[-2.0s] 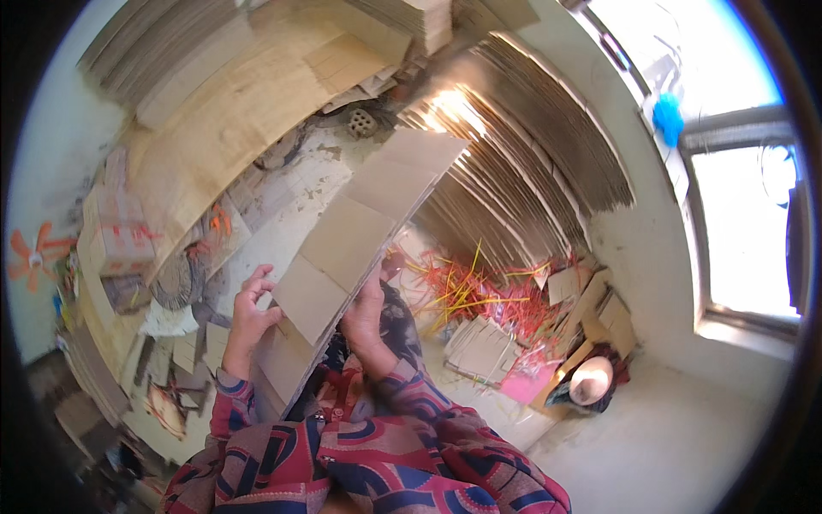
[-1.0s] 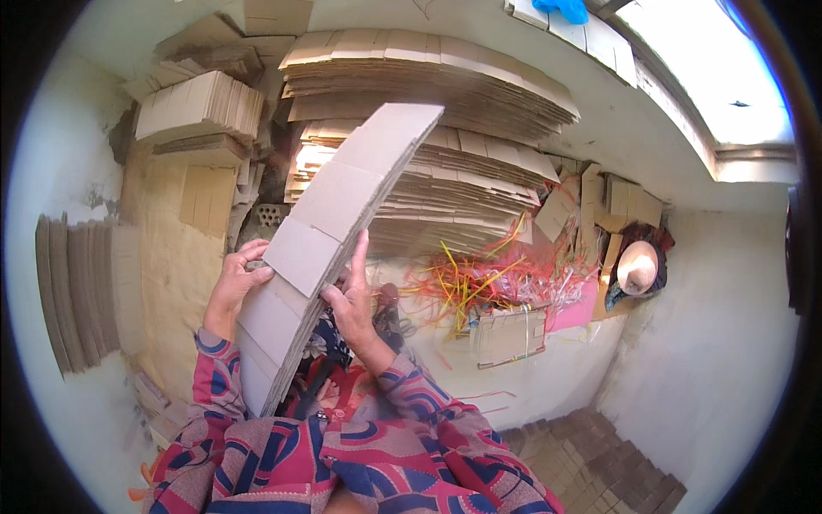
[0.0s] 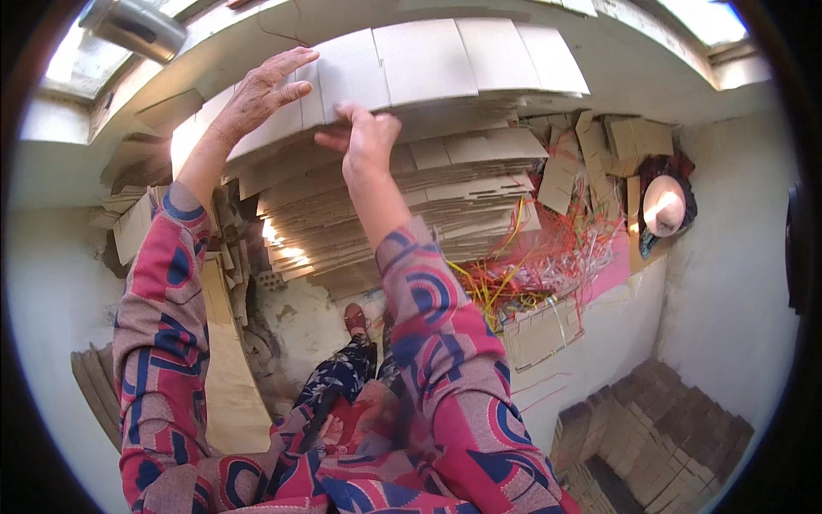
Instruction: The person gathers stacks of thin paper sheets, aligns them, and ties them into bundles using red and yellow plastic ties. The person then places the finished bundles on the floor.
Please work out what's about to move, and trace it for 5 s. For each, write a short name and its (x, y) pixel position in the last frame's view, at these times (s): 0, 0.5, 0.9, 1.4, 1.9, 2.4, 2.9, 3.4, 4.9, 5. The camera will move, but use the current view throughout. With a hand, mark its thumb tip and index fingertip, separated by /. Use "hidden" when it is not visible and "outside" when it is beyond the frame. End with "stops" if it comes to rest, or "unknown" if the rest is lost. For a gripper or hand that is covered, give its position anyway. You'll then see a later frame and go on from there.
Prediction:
thick stack of flat cardboard sheets: (385, 126) (385, 126) (385, 126) (370, 112) (372, 113) (376, 117) (385, 124) (409, 135) (399, 134) (400, 134)
left hand: (310, 91)/(314, 53) (310, 120)/(318, 69) (311, 118)/(321, 67) (304, 117)/(314, 69) (313, 113)/(318, 64) (305, 115)/(318, 71) (294, 123)/(331, 75) (334, 125)/(368, 79) (329, 110)/(350, 63) (330, 110)/(350, 63)
right hand: (346, 104)/(343, 107) (388, 122)/(383, 122) (387, 140)/(385, 139) (418, 138)/(396, 123) (417, 140)/(402, 134) (404, 132)/(393, 126) (416, 142)/(402, 136) (440, 159)/(424, 145) (438, 165)/(419, 159) (437, 163)/(418, 158)

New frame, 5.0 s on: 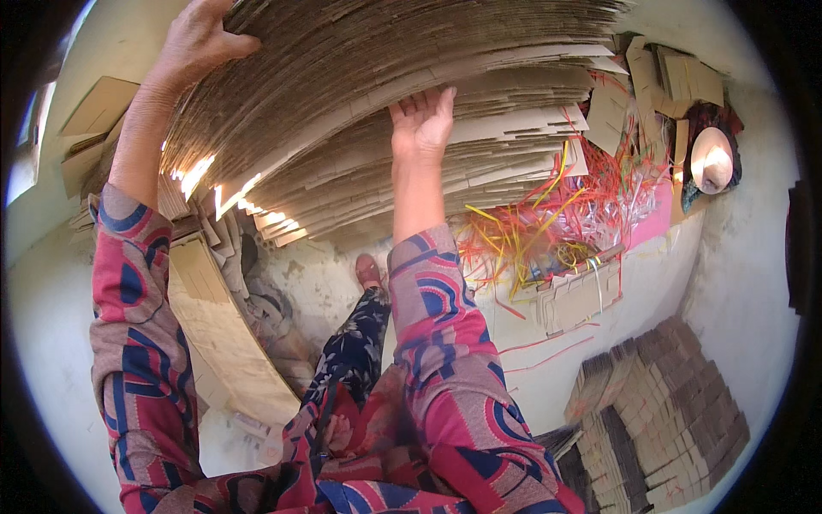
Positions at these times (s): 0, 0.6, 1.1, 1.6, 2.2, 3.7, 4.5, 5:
thick stack of flat cardboard sheets: (379, 54) (373, 58) (412, 63) (597, 369) (547, 477) (557, 385) (540, 338) (545, 331)
left hand: (255, 40)/outside (238, 40)/outside (275, 92)/outside (356, 428)/(421, 425) (489, 476)/(514, 475) (582, 371)/(582, 368) (555, 325)/(569, 320) (555, 313)/(574, 316)
right hand: (455, 90)/(426, 82) (428, 81)/(405, 71) unknown

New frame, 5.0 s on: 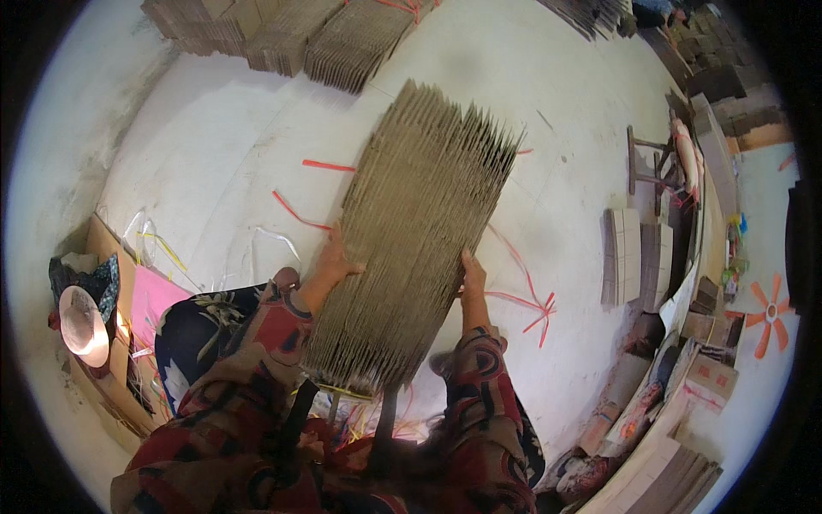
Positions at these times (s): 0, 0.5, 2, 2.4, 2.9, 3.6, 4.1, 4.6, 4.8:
thick stack of flat cardboard sheets: (408, 231) (413, 233) (416, 243) (414, 242) (412, 239) (425, 248) stops
left hand: (369, 269)/(341, 219) (361, 267)/(334, 216) (364, 267)/(336, 216) (365, 267)/(337, 218) (368, 270)/(339, 219) (382, 270)/(349, 217) (381, 271)/(348, 217) (374, 265)/(368, 221) (376, 261)/(372, 214)
right hand: (472, 254)/(477, 255) (480, 256)/(503, 244) (470, 264)/(479, 251) (479, 275)/(488, 249) (459, 250)/(478, 224) (441, 263)/(451, 238) (410, 250)/(433, 235) (410, 241)/(431, 235) (414, 231)/(427, 219)

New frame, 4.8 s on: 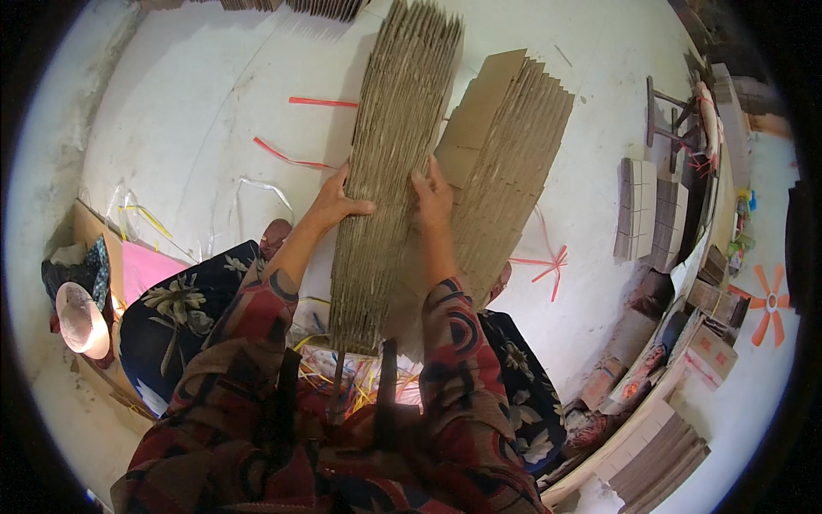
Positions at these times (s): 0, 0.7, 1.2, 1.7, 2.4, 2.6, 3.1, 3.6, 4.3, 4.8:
thick stack of flat cardboard sheets: (430, 186) (454, 192) (438, 177) (433, 184) (481, 112) (481, 94) (473, 90) (484, 95) (416, 135) (404, 178)
left hand: (374, 210)/(367, 155) (392, 195)/(390, 138) (399, 169)/(386, 130) (400, 160)/(394, 134) outside outside (285, 43)/(320, 36) (299, 50)/(329, 40) (271, 34)/(307, 52) (369, 175)/(344, 143)
right hand: (417, 173)/(431, 159) (514, 217)/(519, 227) (492, 194)/(480, 200) (491, 185)/(470, 183) (652, 94)/(624, 61) (661, 86)/(631, 50) (578, 140)/(562, 112) (579, 131)/(561, 104) (557, 121)/(528, 114) (453, 174)/(443, 188)

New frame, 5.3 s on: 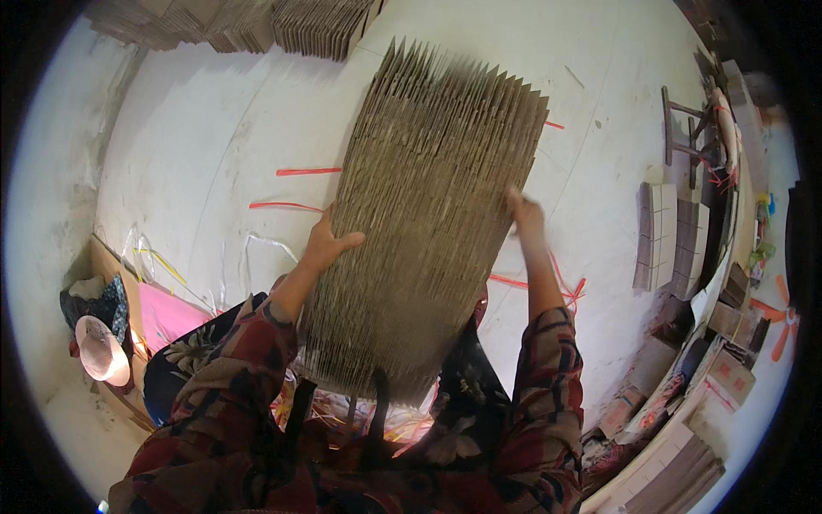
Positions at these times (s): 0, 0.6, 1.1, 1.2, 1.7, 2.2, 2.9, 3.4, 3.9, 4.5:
right hand: (509, 189)/(511, 199) (535, 120)/(537, 127) (523, 115)/(532, 110) (524, 114)/(534, 108) (509, 107)/(521, 108) (495, 101)/(511, 106) (481, 94)/(503, 101) (472, 91)/(484, 93) (458, 86)/(476, 93) (470, 91)/(449, 57)

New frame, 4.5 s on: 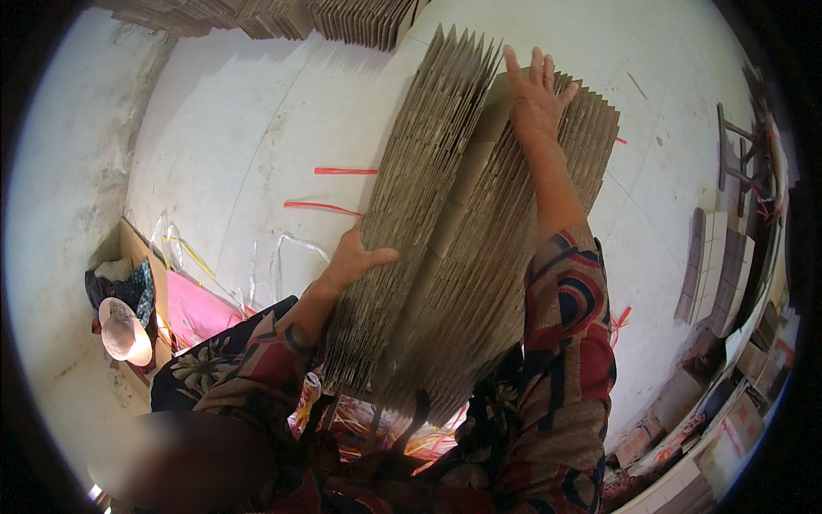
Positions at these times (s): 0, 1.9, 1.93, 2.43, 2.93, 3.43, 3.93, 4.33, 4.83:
thick stack of flat cardboard sheets: (462, 225) (452, 240) (449, 240) (449, 244) (451, 240) (457, 234) (464, 234) (467, 239) (477, 234)
few flat cardboard sheets: hidden (334, 204) (330, 206) (162, 190) (216, 205) (242, 178) stops
red plastic tie: (345, 171) (345, 171) (345, 171) (345, 171) (345, 171) (371, 172) (367, 158) (402, 155) (465, 217)
left hand: (394, 254)/(382, 215) (384, 237)/(370, 198) (385, 237)/(372, 198) (121, 34)/outside (224, 249)/(217, 213) (364, 175)/(364, 164) (375, 147)/(393, 153) (404, 158)/(400, 163) (527, 315)/(540, 308)
right hand: (532, 93)/(510, 53) (446, 121)/(432, 91) (428, 137)/(412, 105) (376, 239)/(395, 221) (389, 232)/(407, 223) (391, 235)/(406, 227) (389, 237)/(402, 225) (387, 234)/(403, 223) (400, 263)/(396, 236)

